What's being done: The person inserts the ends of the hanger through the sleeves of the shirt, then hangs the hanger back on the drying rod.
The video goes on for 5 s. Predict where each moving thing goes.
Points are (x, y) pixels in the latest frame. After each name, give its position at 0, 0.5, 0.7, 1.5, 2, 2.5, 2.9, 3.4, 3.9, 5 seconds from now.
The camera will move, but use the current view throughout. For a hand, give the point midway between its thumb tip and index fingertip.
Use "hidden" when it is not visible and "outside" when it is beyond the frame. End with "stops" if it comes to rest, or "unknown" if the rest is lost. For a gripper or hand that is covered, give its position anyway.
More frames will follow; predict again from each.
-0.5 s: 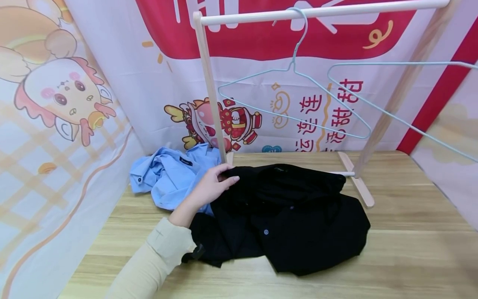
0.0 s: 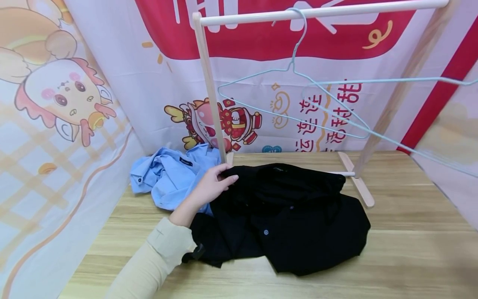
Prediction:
light blue wire hanger: hidden hidden (382, 136) (347, 158) (332, 159) (328, 155) (336, 153) (342, 150) (353, 152) (303, 152)
left hand: (234, 174) (233, 167) (231, 166) (228, 162) (227, 161) (235, 165) (235, 160) (226, 153) (221, 153) (234, 157)

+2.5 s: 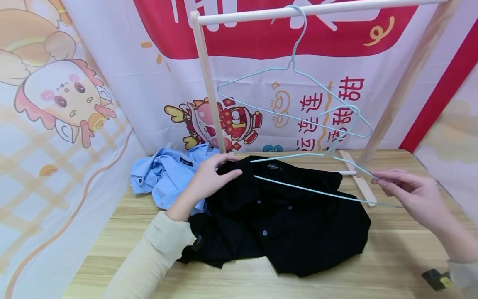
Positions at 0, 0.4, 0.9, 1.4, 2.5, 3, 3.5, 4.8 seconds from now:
light blue wire hanger: (329, 154) (337, 152) (343, 149) (355, 151) (303, 152) (276, 160) (260, 158) (245, 145)
black button-up shirt: (279, 216) (278, 214) (275, 213) (274, 214) (274, 215) (275, 218) (272, 216) (267, 212)
left hand: (235, 165) (235, 160) (226, 153) (221, 153) (234, 157) (236, 166) (232, 161) (217, 154)
right hand: (371, 179) (376, 176) (385, 171) (398, 170) (347, 174) (319, 175) (304, 174) (315, 175)

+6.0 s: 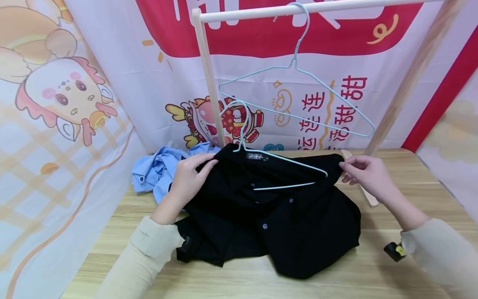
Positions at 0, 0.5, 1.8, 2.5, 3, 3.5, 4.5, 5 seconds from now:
light blue wire hanger: (242, 148) (247, 153) (253, 159) (245, 148) (255, 154) (254, 155) (259, 160) (265, 158)
left hand: (214, 158) (220, 163) (225, 168) (221, 162) (229, 166) (227, 168) stops
right hand: (337, 166) (342, 162) (346, 152) (320, 214) (297, 222) (302, 210) (315, 168) (321, 170)

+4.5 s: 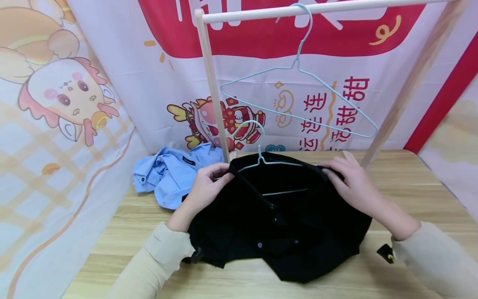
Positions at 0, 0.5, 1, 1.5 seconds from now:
light blue wire hanger: (261, 161) (267, 159) (272, 159) (289, 150)
black button-up shirt: (277, 215) (280, 216) (283, 214) (292, 211)
right hand: (317, 169) (323, 171) (324, 165) (342, 165)

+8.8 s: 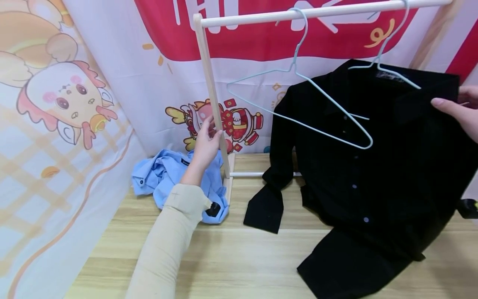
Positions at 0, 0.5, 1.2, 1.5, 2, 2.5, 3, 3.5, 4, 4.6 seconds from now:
left hand: (216, 122) (215, 122) (214, 123) (208, 124) (200, 135) (183, 154) (162, 164) (158, 155) (163, 163) (167, 169)

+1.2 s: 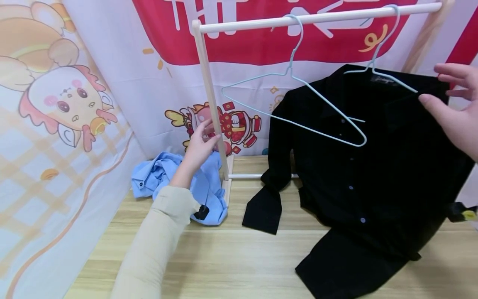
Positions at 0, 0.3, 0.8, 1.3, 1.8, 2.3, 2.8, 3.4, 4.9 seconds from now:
light blue shirt: (190, 184) (190, 184) (190, 184) (190, 184) (190, 184) (190, 184) (181, 182) (178, 182) (172, 198)
left hand: (213, 126) (206, 127) (198, 138) (182, 156) (162, 166) (157, 157) (162, 165) (166, 171) (161, 181)
right hand: (423, 78) (398, 83) (358, 100) (300, 139) (244, 170) (218, 176) (205, 176) (202, 179) (202, 189)

